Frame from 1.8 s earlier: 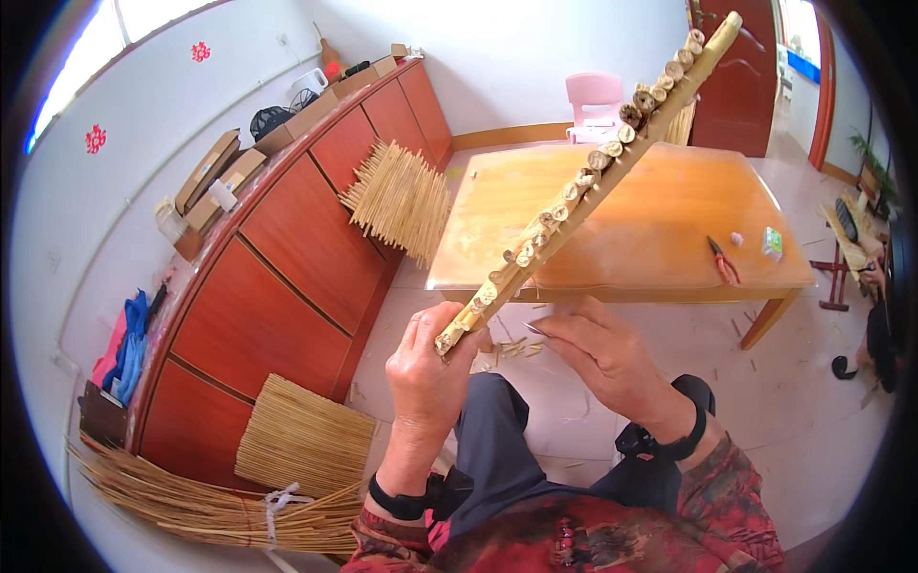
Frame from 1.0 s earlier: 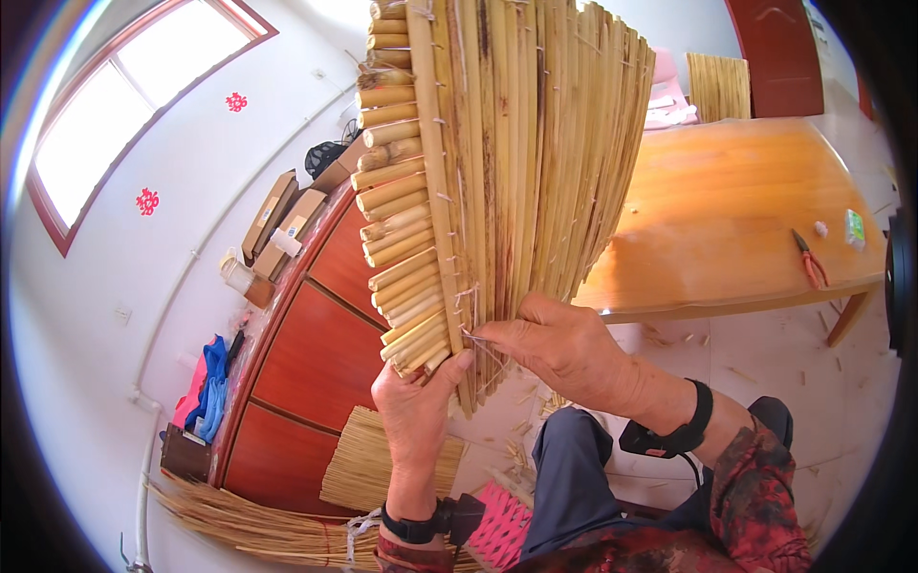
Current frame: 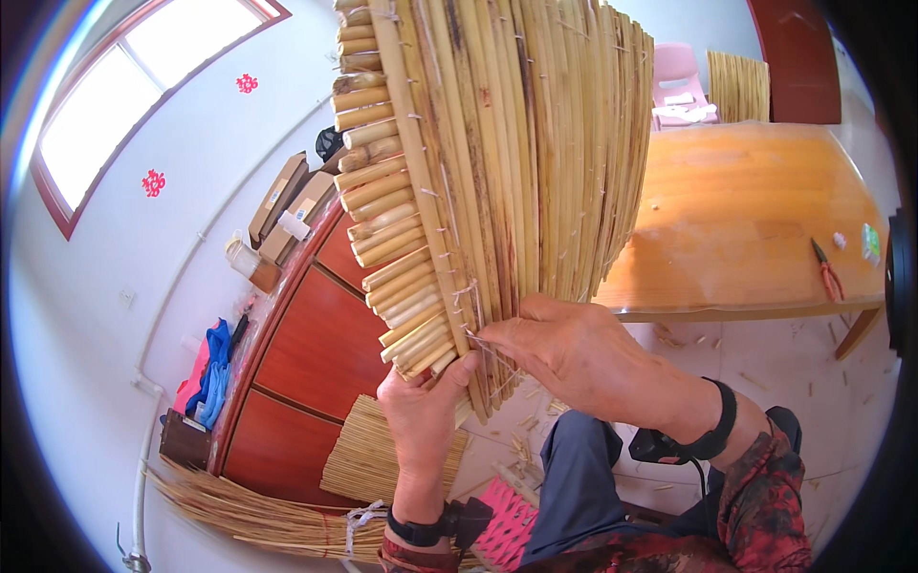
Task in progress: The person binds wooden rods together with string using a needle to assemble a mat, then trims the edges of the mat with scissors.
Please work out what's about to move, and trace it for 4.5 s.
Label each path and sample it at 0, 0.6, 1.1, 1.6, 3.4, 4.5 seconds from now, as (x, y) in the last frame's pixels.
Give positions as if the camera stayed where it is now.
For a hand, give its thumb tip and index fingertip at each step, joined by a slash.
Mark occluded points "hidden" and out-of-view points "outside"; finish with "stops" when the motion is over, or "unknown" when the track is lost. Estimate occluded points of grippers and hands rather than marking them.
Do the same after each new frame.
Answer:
stitched mat of wooden rods: (491, 179) (708, 275) (679, 339) (661, 342) (653, 349) (683, 338)
left hand: (473, 355)/(454, 331) (600, 432)/(599, 409) (622, 461)/(621, 448) (616, 454)/(613, 444) stops
right hand: (530, 360)/(511, 344) (660, 435)/(651, 415) unknown

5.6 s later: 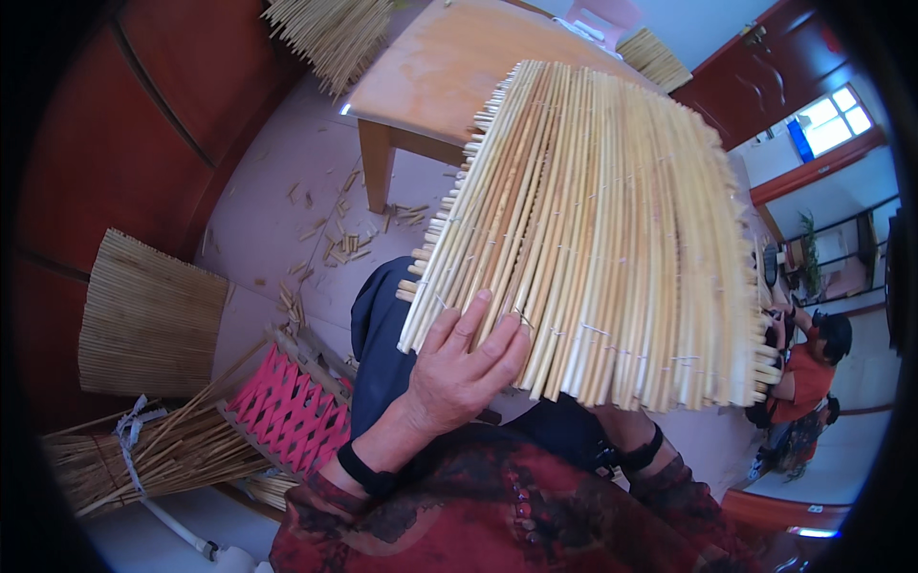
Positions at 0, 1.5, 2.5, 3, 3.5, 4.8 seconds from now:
stitched mat of wooden rods: (595, 229) (548, 227) (540, 240) (539, 244) (548, 240) (548, 251)
metal sewing needle: hidden (505, 321) (510, 325) (512, 328) (537, 300) (678, 192)
thin white string: hidden hidden (604, 274) (548, 300) (524, 326) (593, 274)
left hand: (508, 358)/(520, 335) (506, 338)/(506, 325) (499, 339)/(501, 329) (490, 362)/(502, 346) (493, 330)/(493, 324) (471, 326)/(471, 325)
right hand: (591, 386)/(585, 358) (507, 326)/(513, 321) (677, 138)/(668, 136) (509, 340)/(516, 330) (536, 316)/(541, 317) (682, 202)/(668, 200)

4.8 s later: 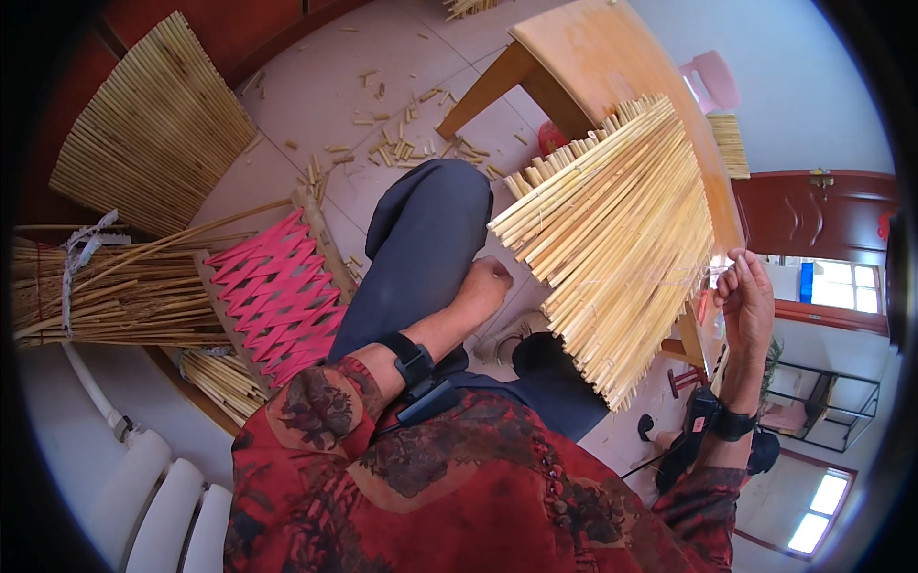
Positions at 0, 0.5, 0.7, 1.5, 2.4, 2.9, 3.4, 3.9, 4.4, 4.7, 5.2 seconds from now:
metal sewing needle: (743, 252) (741, 257) (738, 266) (723, 287) (779, 240) (846, 242) (817, 231) (815, 226) (693, 245) (574, 264) (614, 249)
thin white string: (653, 279) (649, 283) (652, 286) (658, 298) (704, 263) (749, 255) (735, 254) (762, 227) (630, 226) (636, 236) (644, 242)
left hand: (509, 278)/(506, 277) (538, 285)/(536, 256) (530, 275)/(532, 270) (461, 301)/(458, 305) (467, 292)/(463, 296) (501, 271)/(495, 274) (512, 267)/(518, 262) (499, 271)/(501, 279) (508, 270)/(506, 284) (507, 274)/(514, 275) (515, 278)/(525, 250)
right hand: (743, 260)/(733, 253) (742, 267)/(733, 262) (737, 275)/(728, 272) (721, 295)/(713, 290) (774, 249)/(762, 236) (842, 255)/(834, 237) (803, 247)/(794, 242) (821, 249)/(819, 237) (643, 270)/(629, 269) (566, 284)/(570, 271) (623, 258)/(621, 263)

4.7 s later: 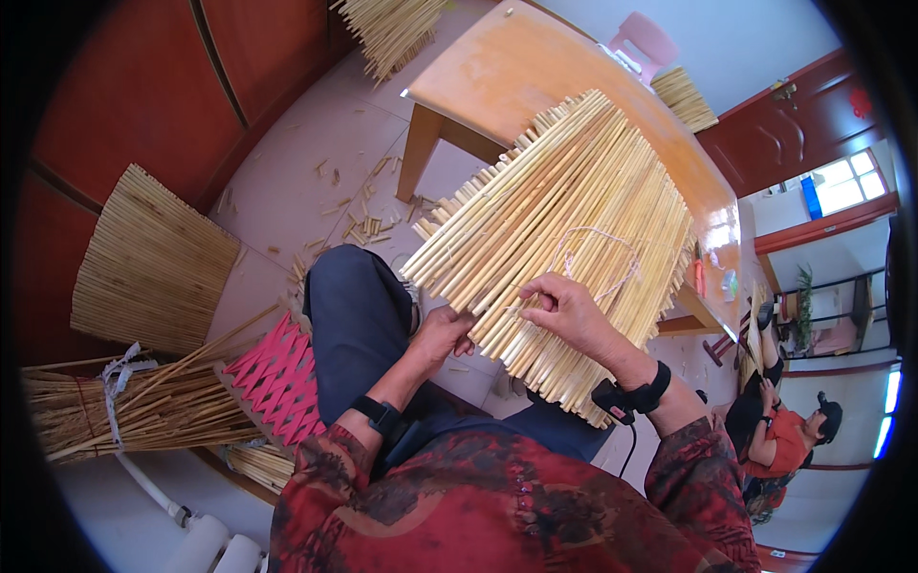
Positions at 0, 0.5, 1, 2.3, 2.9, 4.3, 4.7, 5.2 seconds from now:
stitched mat of wooden rods: (567, 244) (567, 246) (569, 244) (567, 237) (595, 243) (567, 240) stops
metal sewing needle: (528, 292) (552, 268) (575, 245) (614, 241) (874, 334) (809, 349) (718, 336) (538, 278)
thin white string: (588, 241) (592, 245) (543, 293) (571, 309) (732, 333) (729, 359) (670, 329) (534, 315)
left hand: (476, 318)/(486, 317) (484, 320)/(489, 290) (477, 317)/(491, 299) (492, 312)/(495, 299) (562, 341)/(559, 306) (820, 185)/(804, 181) (572, 227)/(582, 190) (475, 343)/(474, 328)
right hand: (525, 314)/(527, 300) (562, 274)/(565, 278) (583, 245)/(577, 250) (616, 256)/(603, 262) (874, 339)/(867, 309) (813, 363)/(806, 346) (725, 343)/(707, 337) (549, 297)/(543, 286)

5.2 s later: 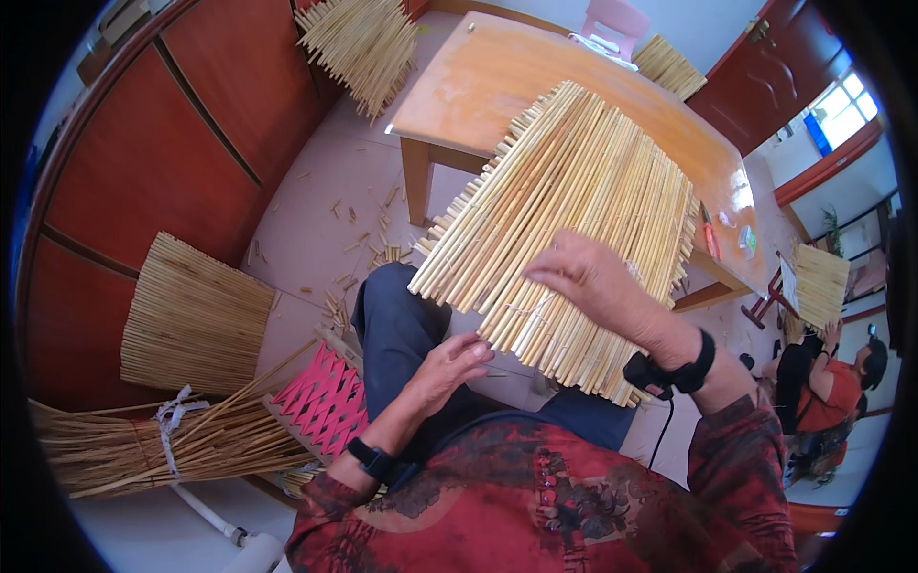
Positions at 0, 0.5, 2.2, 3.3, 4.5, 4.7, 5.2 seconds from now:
metal sewing needle: (525, 275) (521, 310) (522, 312) (513, 306) (525, 303) (522, 304) hidden
thin white string: (528, 309) (633, 291) (638, 288) (632, 285) (637, 273) (636, 276) (635, 289)
left hand: (484, 344)/(487, 332) (508, 327)/(520, 320) unknown
right hand: (538, 291)/(532, 282) (530, 311)/(526, 305) (533, 311)/(525, 306) (522, 316)/(523, 311) (539, 309)/(539, 305) (536, 310)/(537, 305) (519, 318)/(518, 308)

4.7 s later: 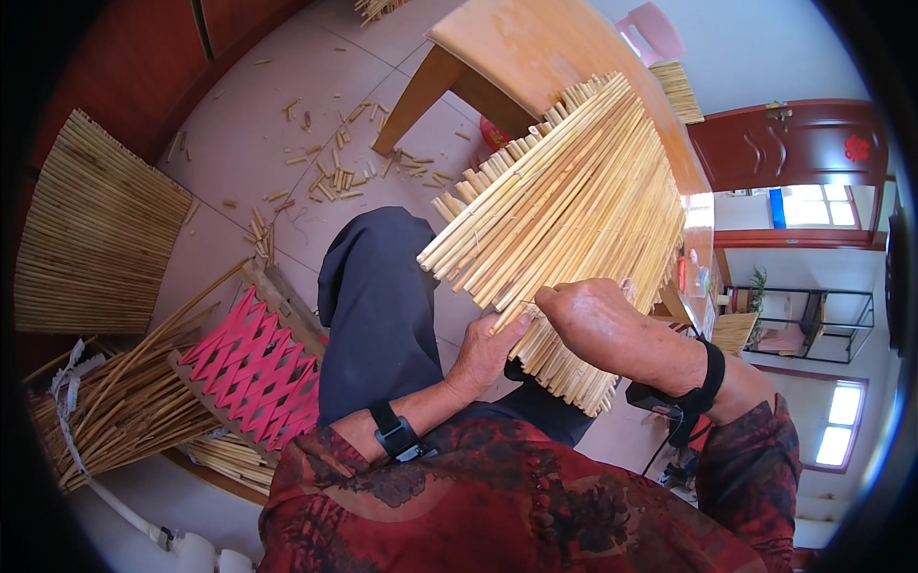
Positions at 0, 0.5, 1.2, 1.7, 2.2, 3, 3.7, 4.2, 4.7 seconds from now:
stitched mat of wooden rods: (574, 226) (574, 230) (590, 226) (625, 266) (674, 301) (841, 324) (701, 248) (575, 200) (558, 201)
metal sewing needle: (535, 301) hidden hidden hidden hidden (783, 372) (594, 319) (434, 275) (415, 267)
thin white string: (627, 291) (622, 303) (606, 295) (606, 295) (606, 295) (741, 238) (526, 158) (403, 186) (393, 191)
left hand: (523, 317)/(528, 321) (525, 320)/(523, 327) (525, 327)/(524, 323) (561, 390)/(555, 354) (570, 474)/(591, 437) (791, 385)/(813, 358) (539, 348)/(538, 313) (420, 286)/(384, 259) (409, 264)/(368, 254)
right hand: (557, 316)/(557, 310) (530, 317)/(532, 306) (518, 310)/(525, 272) (545, 438)/(533, 417) (644, 413)/(623, 379) (833, 431)/(828, 365) (637, 312)/(662, 299) (453, 291)/(456, 268) (432, 285)/(435, 267)

